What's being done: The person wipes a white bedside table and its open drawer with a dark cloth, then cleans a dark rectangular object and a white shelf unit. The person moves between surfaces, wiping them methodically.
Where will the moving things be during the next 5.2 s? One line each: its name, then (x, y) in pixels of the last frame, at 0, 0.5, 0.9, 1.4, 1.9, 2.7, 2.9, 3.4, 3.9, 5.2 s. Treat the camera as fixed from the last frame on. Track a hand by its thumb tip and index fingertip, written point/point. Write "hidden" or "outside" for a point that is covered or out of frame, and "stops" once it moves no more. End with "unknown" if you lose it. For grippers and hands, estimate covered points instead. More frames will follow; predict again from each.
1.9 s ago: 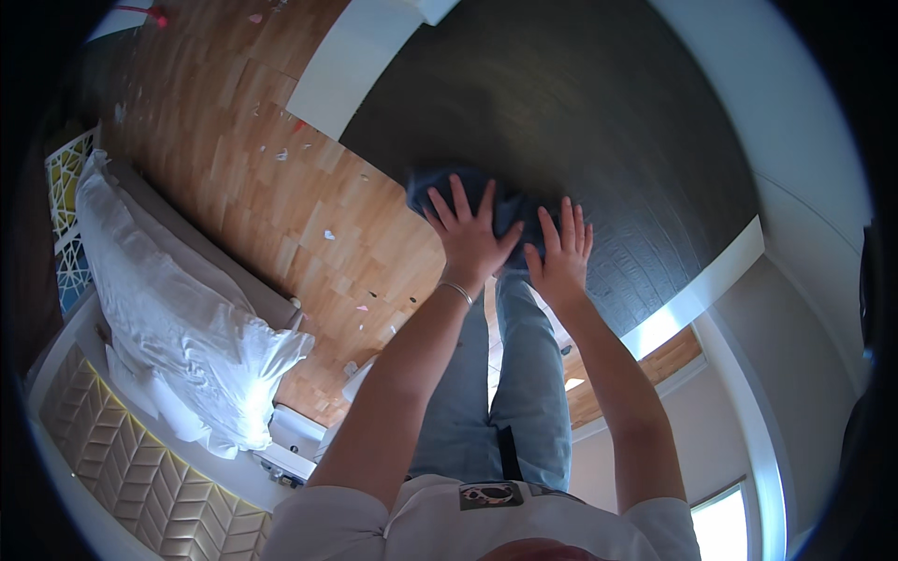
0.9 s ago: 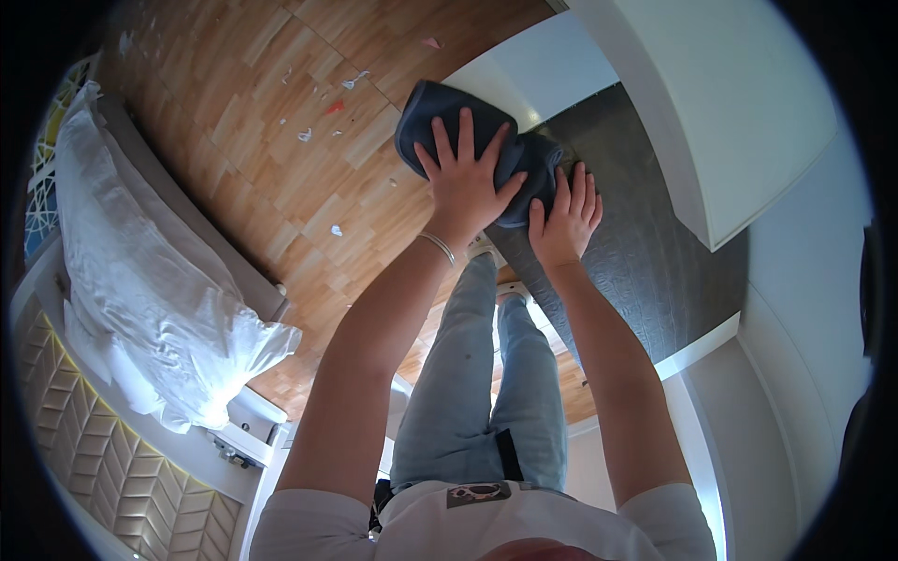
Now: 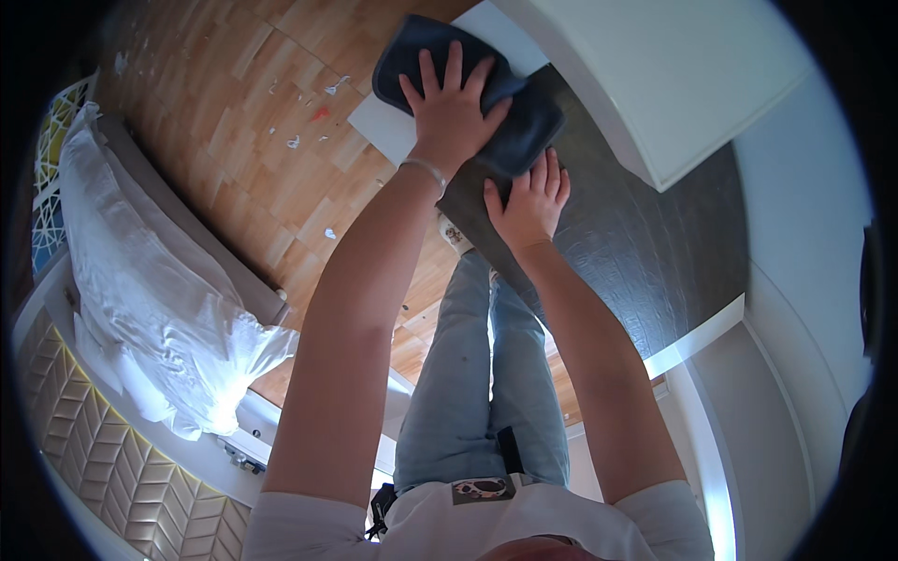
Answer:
dark blue cloth: (470, 93) (576, 176) (558, 96) (617, 118) (637, 100) (683, 182) (647, 125) (609, 233) (638, 182) (549, 246)
left hand: (509, 108)/(493, 66) (590, 208)/(609, 172) (557, 83)/(522, 30) (629, 139)/(635, 88) (653, 116)/(652, 57) (686, 209)/(715, 165) (662, 154)/(673, 85) (623, 256)/(623, 204) (638, 194)/(646, 150) (510, 252)/(495, 247)
right hand: (491, 186)/(520, 154) (611, 213)/(622, 199) (587, 168)/(608, 156) (581, 181)/(601, 166) (600, 185)/(613, 171) (589, 187)/(602, 155) (597, 189)/(612, 173) (590, 306)/(617, 286) (636, 211)/(654, 190) (540, 288)/(538, 257)

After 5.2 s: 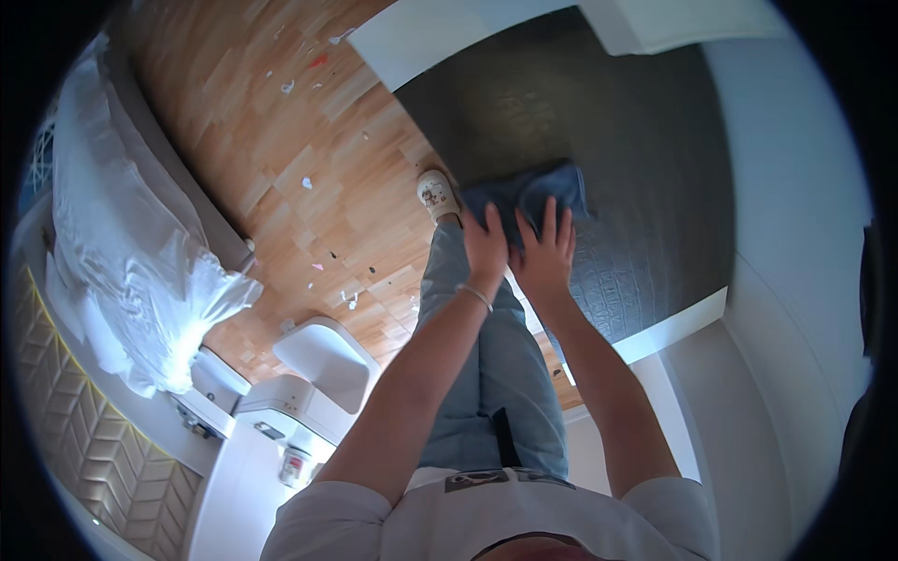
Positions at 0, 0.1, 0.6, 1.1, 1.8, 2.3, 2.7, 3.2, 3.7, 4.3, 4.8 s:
dark blue cloth: (525, 199) (534, 231) (468, 112) (501, 147) (413, 38) (403, 47) (372, 46) outside outside outside outside
left hand: (483, 200)/(469, 197) (505, 241)/(507, 248) (440, 102)/(418, 98) (500, 183)/(482, 177) (384, 41)/(409, 40) (383, 59)/(399, 63) (382, 50)/(393, 50) outside unknown
right hand: (512, 242)/(513, 206) (526, 276)/(523, 243) (472, 156)/(475, 129) (486, 175)/(490, 154) (408, 57)/(402, 37) (383, 33)/(400, 38) (362, 30)/(384, 40) unknown

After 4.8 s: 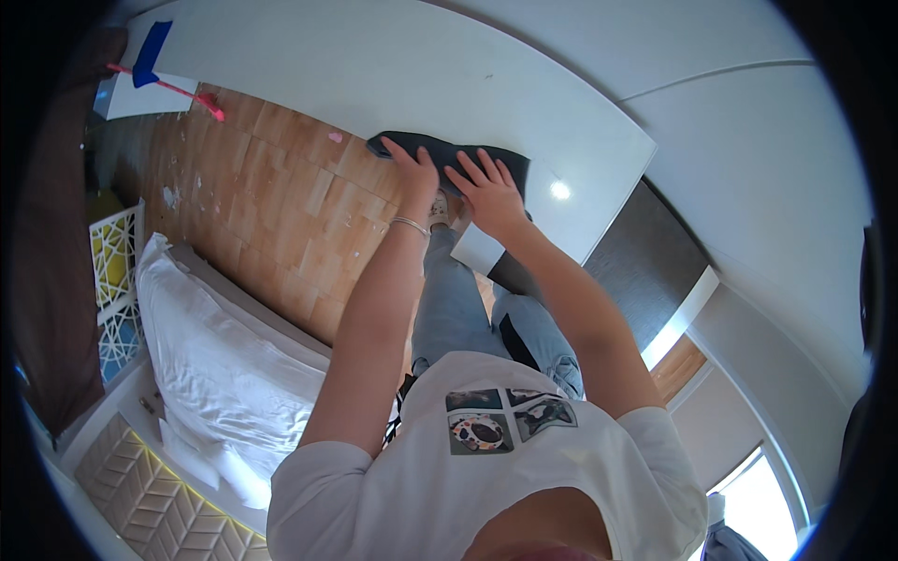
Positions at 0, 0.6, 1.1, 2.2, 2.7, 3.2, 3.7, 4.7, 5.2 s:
dark blue cloth: (452, 160) (531, 196) (459, 128) (553, 101) (602, 155) (561, 219) (558, 162) (405, 148) (475, 182)
left hand: (423, 146)/(381, 138) (512, 214)/(512, 172) (442, 126)/(418, 93) (527, 143)/(533, 111) (569, 196)/(591, 175) (534, 250)/(550, 234) (515, 188)/(526, 154) (389, 159)/(371, 136) (483, 190)/(434, 175)
right hand: (467, 197)/(449, 169) (528, 214)/(548, 188) (463, 152)/(474, 124) (553, 95)/(578, 91) (617, 173)/(625, 170) (567, 244)/(585, 240) (558, 184)/(583, 162) (435, 187)/(413, 158) (486, 225)/(484, 202)

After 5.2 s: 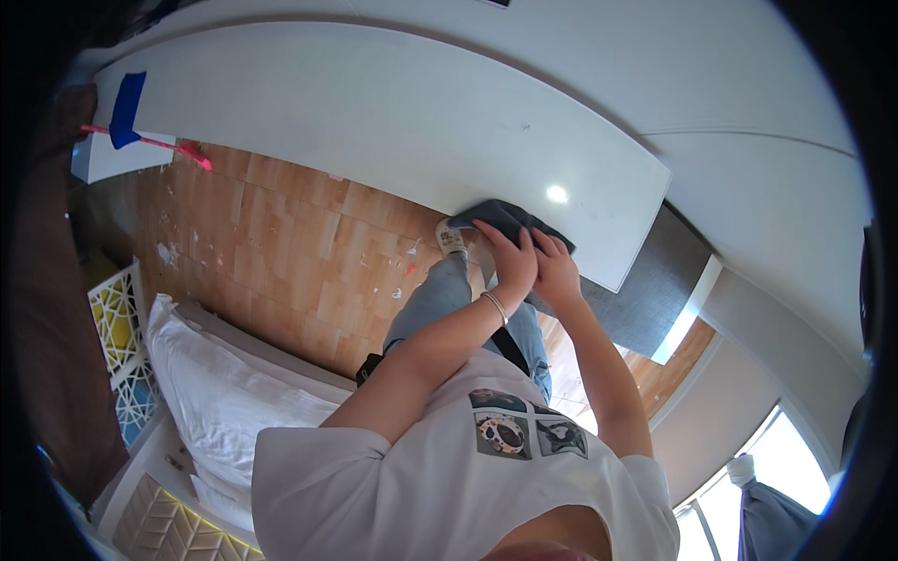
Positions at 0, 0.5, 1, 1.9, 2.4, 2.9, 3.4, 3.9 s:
dark blue cloth: (514, 224) (419, 187) (477, 207) (415, 130) (524, 144) (473, 88) (579, 172) (493, 152)
left hand: (521, 232)/(472, 221) (387, 173)/(341, 166) (471, 194)/(425, 179) (408, 110)/(382, 85) (522, 136)/(531, 104) (475, 67)/(458, 59) (566, 165)/(580, 149) (478, 137)/(459, 123)
right hand: (528, 264)/(524, 243) (464, 230)/(457, 204) (497, 244)/(510, 212) (421, 162)/(440, 125) (516, 183)/(547, 161) (480, 120)/(491, 92) (595, 189)/(612, 179) (540, 143)/(541, 132)

